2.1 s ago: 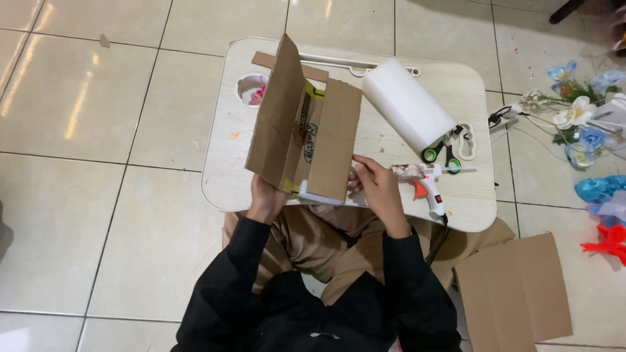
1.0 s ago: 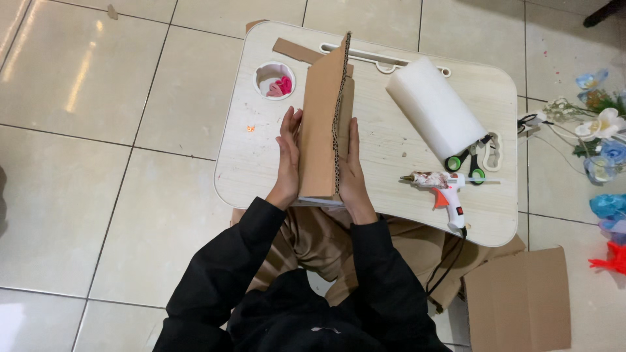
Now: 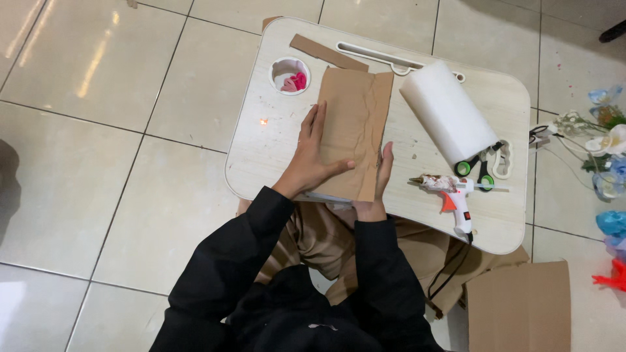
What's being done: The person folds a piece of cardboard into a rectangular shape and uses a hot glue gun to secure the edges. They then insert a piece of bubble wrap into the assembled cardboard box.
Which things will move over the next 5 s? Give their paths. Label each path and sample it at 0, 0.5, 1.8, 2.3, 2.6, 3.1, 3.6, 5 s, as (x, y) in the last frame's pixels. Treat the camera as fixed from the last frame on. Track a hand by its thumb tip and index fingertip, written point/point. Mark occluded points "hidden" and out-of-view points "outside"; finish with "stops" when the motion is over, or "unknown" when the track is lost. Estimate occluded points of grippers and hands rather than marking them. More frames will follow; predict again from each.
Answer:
left hand: (358, 171)/(325, 106) (356, 169)/(324, 108) (330, 184)/(298, 128) (353, 191)/(312, 136) (354, 185)/(317, 133) (350, 177)/(313, 132) (347, 181)/(309, 133) (350, 185)/(320, 127)
right hand: (392, 144)/(369, 130) (337, 188)/(377, 142) (337, 184)/(353, 162) (344, 182)/(356, 162) (349, 180)/(363, 160) (359, 185)/(375, 156) (342, 183)/(353, 166) (353, 189)/(363, 165)

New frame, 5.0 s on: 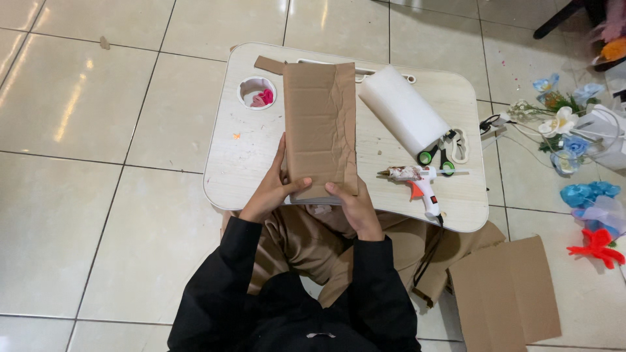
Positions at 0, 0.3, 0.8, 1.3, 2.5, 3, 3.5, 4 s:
folded brown cardboard box: (320, 130) (318, 131) (315, 133) (300, 132) (303, 139) (320, 149) (329, 156) (332, 160)
white hot glue gun: (419, 180) (419, 180) (419, 180) (419, 180) (398, 209) (386, 209) (387, 169) (404, 142)
left hand: (319, 184)/(287, 136) (320, 180)/(287, 137) (324, 175)/(287, 142) (280, 177)/(292, 172) (303, 209)/(313, 177) (309, 218)/(319, 187) (317, 225)/(318, 184) (322, 228)/(322, 184)
right hand: (325, 189)/(332, 167) (330, 180)/(335, 158) (341, 176)/(340, 159) (374, 212)/(374, 205) (384, 233)/(410, 221) (377, 228)/(410, 212) (400, 183)/(406, 183) (406, 163)/(427, 158)

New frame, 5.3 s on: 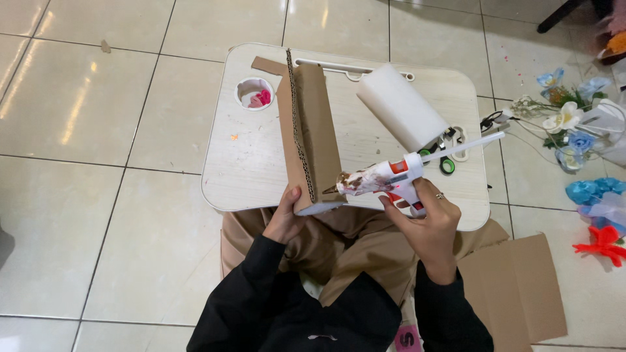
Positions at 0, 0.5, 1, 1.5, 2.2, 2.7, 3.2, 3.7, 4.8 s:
folded brown cardboard box: (311, 137) (315, 137) (324, 148) (327, 155) (327, 160) (328, 161) (328, 163) (327, 163) (314, 150)
white hot glue gun: (388, 179) (389, 182) (396, 157) (397, 121) (406, 92) (415, 105) (405, 105) (399, 139) (383, 193)
left hand: (300, 190)/(307, 172) (303, 193)/(312, 174) (310, 207)/(321, 182) (314, 218)/(321, 189) (317, 222)/(320, 185) (316, 224)/(318, 186) (319, 226)/(321, 186) (318, 224)/(321, 186) (304, 208)/(311, 183)
right hand: (387, 203)/(409, 184) (392, 204)/(409, 189) (398, 179)/(414, 167) (395, 147)/(415, 132) (402, 121)/(428, 100) (399, 142)/(431, 117) (399, 139)/(425, 118) (388, 171)/(413, 153) (370, 223)/(394, 196)

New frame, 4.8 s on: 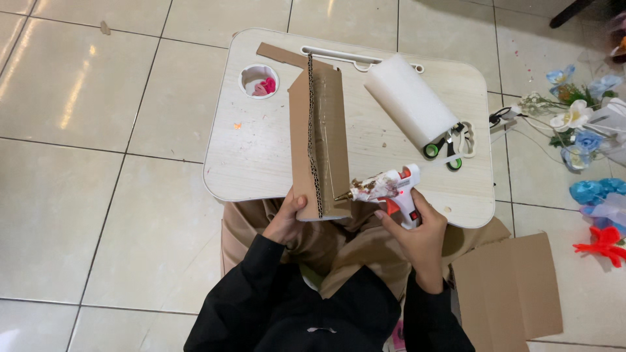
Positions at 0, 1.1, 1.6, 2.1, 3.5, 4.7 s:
folded brown cardboard box: (319, 142) (281, 137) (295, 142) (299, 163) (310, 150) (320, 146)
white hot glue gun: (390, 189) (404, 164) stops
left hand: (308, 201)/(315, 175) (306, 197)/(297, 170) (319, 194)/(264, 158) (308, 208)/(317, 146) (327, 192)/(321, 150) (350, 165)/(327, 143)
right hand: (375, 218)/(401, 191) (348, 222)/(382, 175) (336, 209)/(368, 166) (324, 229)/(360, 178) (356, 195)/(364, 174) (360, 161)/(377, 161)

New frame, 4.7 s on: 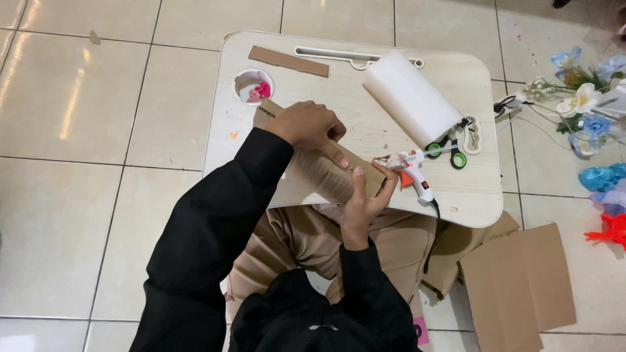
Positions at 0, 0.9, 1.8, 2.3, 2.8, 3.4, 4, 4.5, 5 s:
folded brown cardboard box: (319, 156) (307, 162) (305, 164) (302, 162) (301, 162) (297, 156) (294, 160) (304, 158) (305, 162)
left hand: (351, 175)/(327, 152) (272, 160)/(264, 139) (279, 146)/(271, 132) (280, 145)/(272, 130) (282, 143)/(273, 128) (279, 140)/(270, 132) (261, 131)/(258, 145) (314, 151)/(312, 144) (306, 133)/(289, 154)
right hand: (361, 171)/(378, 170) (351, 186)/(368, 183) (344, 190)/(363, 183) (304, 190)/(343, 173) (305, 176)/(337, 175) (304, 161)/(329, 165) (304, 160)/(324, 168) (314, 154)/(327, 165) (319, 153)/(330, 168)

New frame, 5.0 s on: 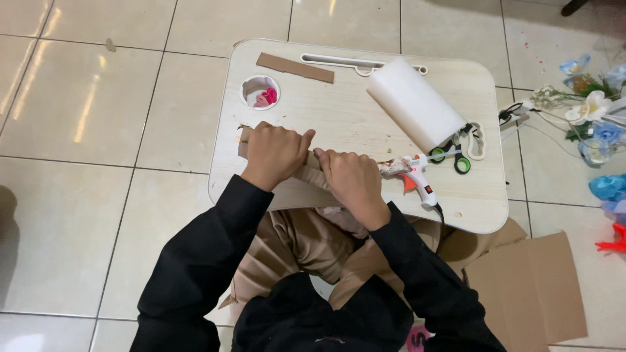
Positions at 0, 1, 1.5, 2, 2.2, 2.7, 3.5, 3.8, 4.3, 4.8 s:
folded brown cardboard box: (308, 166) (305, 170) (305, 173) (306, 171) (304, 173) (304, 173) (307, 171) (304, 177) stops
left hand: (309, 137)/(292, 158) (251, 133)/(233, 124) (262, 160)/(263, 164) (266, 156)/(263, 157) (282, 172)/(247, 153) (273, 167)/(261, 156) (245, 153)/(258, 156) (310, 179)/(284, 139) (317, 178)/(318, 167) (326, 212)/(320, 174)
right hand: (321, 157)/(333, 172) (315, 161)/(331, 184) (312, 169)/(329, 186) (313, 164)/(330, 185) (312, 165)/(330, 184) (313, 167)/(329, 186) (316, 165)/(333, 183) (314, 171)/(329, 187) (383, 203)/(388, 183) (338, 214)/(355, 188)

